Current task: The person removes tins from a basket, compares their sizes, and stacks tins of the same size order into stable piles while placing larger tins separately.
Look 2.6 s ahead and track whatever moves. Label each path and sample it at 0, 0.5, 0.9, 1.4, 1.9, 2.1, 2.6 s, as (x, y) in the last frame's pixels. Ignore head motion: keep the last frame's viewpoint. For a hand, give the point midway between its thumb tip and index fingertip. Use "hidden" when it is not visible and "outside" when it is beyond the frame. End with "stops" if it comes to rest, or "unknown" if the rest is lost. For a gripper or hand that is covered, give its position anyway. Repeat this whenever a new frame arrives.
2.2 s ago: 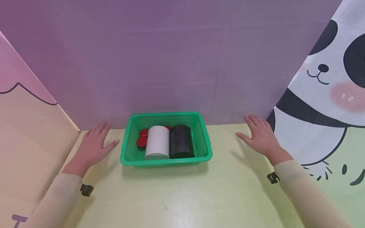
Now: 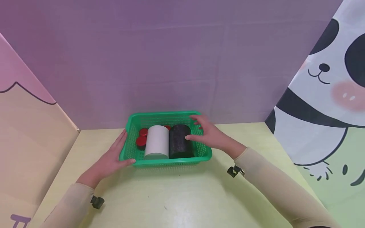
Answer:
right hand: (196, 126) (187, 128) (184, 131) (183, 132) (184, 133) (185, 133) (187, 133)

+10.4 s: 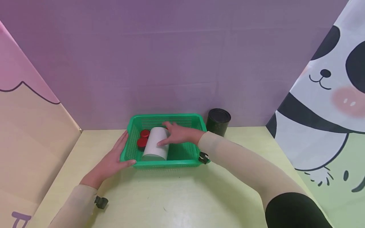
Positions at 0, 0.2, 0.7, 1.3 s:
right hand: (168, 132) (167, 133) (163, 135) (160, 136)

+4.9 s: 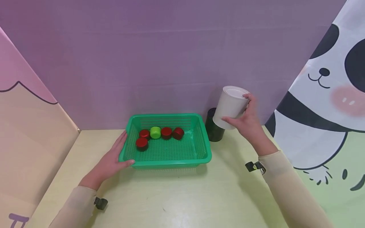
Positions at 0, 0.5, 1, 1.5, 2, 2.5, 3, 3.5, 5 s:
large white tin: (230, 108) (243, 107) (250, 109) (249, 114) (242, 121) (239, 124) stops
right hand: (238, 107) (249, 107) (255, 108) (253, 115) (246, 121) (244, 124) (243, 125) (245, 122) (218, 116)

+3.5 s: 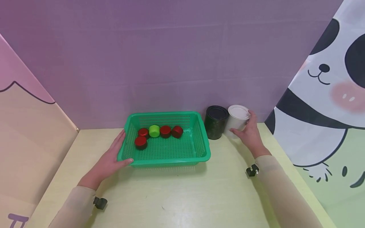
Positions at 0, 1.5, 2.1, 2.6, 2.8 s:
right hand: (244, 120) (217, 114) (199, 119) (188, 124) (186, 126)

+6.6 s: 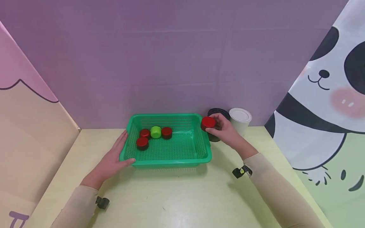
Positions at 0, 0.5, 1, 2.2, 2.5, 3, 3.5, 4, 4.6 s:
small red tin: (208, 124) (219, 129) (226, 132) (228, 142) (228, 142) (226, 143) (226, 143) stops
right hand: (214, 123) (224, 128) (231, 131) (233, 140) (233, 141) (231, 142) (230, 142) (233, 140) (223, 126)

